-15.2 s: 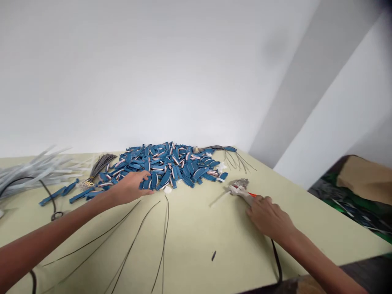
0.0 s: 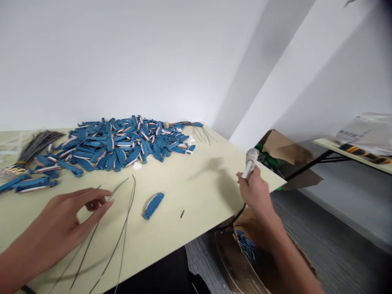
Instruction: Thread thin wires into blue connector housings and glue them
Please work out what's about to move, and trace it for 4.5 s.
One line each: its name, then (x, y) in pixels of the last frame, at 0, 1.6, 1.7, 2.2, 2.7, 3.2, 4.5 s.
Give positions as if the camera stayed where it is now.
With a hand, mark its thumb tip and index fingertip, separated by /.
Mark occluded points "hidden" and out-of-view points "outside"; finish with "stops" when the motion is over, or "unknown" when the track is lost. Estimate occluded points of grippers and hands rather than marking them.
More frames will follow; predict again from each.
white hot glue gun: (250, 163) hidden (225, 164) stops
thin gray two-strand wire: (92, 234) (195, 152) (190, 183) (190, 210) (190, 219) (192, 216) (198, 220)
right hand: (235, 170)/(239, 167) (186, 145)/(180, 153) (186, 178)/(184, 188) (184, 200)/(185, 213) (184, 205)/(183, 215) (181, 205)/(182, 209) (165, 192)/(162, 196)

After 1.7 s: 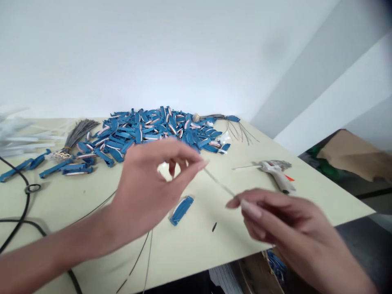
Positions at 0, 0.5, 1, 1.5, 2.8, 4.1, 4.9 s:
thin gray two-strand wire: (239, 200) (224, 223) (222, 232) (225, 229) (233, 237) (214, 249) hidden
left hand: (203, 157)/(203, 163) (183, 197)/(183, 192) (183, 199)/(189, 191) (186, 192)/(195, 189) (186, 198)/(192, 197) (186, 203)/(188, 205) (184, 204)/(187, 207)
right hand: (240, 197)/(230, 205) (222, 214)/(221, 230) (220, 219)/(217, 231) (217, 219)/(215, 222) (197, 199)/(193, 203) (197, 203)/(190, 203) (195, 200)/(191, 209)

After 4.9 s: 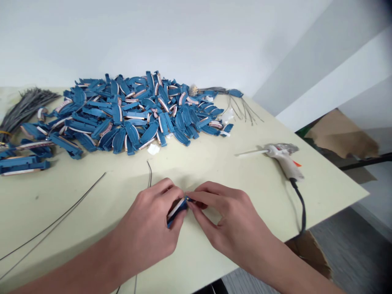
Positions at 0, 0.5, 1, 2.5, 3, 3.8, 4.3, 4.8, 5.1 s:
blue connector housing: (178, 210) (177, 210) (175, 209) (177, 208) (178, 204) (181, 216) (184, 220) (185, 223) (187, 224)
left hand: (179, 206)/(183, 212) (180, 205)/(185, 210) (180, 203)/(184, 209) (179, 207)/(188, 213) (181, 205)/(186, 217) (185, 205)/(188, 220) (189, 211)/(187, 223) (189, 212)/(184, 226) (190, 213)/(184, 229)
right hand: (194, 201)/(189, 213) (194, 200)/(188, 214) (199, 210)/(190, 217) (194, 206)/(182, 206) (193, 211)/(180, 212) (196, 203)/(181, 203) (197, 202)/(183, 202) (197, 204)/(185, 201) (197, 204)/(188, 204)

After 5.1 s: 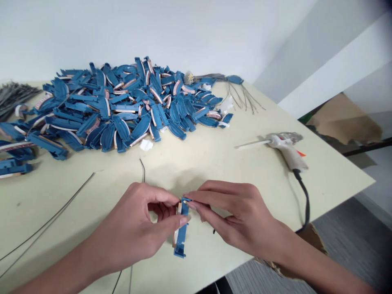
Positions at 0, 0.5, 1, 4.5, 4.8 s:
blue connector housing: (181, 227) (185, 229) (185, 235) (189, 183) (189, 183)
thin gray two-strand wire: (134, 234) (134, 234) (134, 234) (134, 234) (117, 232)
left hand: (185, 214)/(179, 232) (186, 218)/(183, 232) (196, 220)/(190, 229) (106, 192)/(102, 193) (145, 175)/(140, 168)
right hand: (192, 205)/(182, 204) (197, 209)/(186, 207) (199, 209)/(185, 210) (297, 250)/(261, 231) (224, 172)/(214, 171)

